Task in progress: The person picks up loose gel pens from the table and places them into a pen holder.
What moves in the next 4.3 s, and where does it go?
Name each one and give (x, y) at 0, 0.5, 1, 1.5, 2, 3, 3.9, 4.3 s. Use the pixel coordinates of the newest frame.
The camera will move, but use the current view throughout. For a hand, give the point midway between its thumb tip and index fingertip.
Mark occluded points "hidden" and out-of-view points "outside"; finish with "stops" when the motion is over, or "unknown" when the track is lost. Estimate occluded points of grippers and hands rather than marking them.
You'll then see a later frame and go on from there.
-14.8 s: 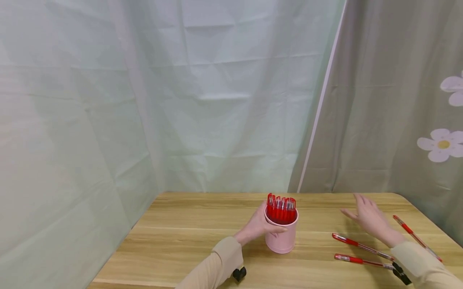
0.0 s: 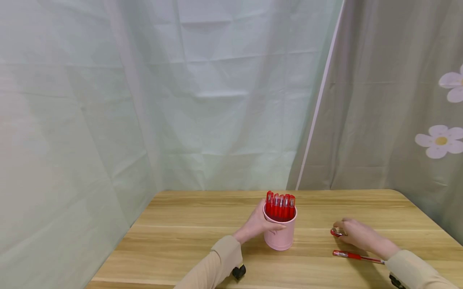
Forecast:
red gel pen: (341, 235) (342, 235) (342, 233) (340, 229) (335, 222) (327, 212) (323, 203) (321, 199)
right hand: (330, 236) (333, 238) (334, 236) (331, 228) (324, 222) (314, 215) (307, 203) (303, 189)

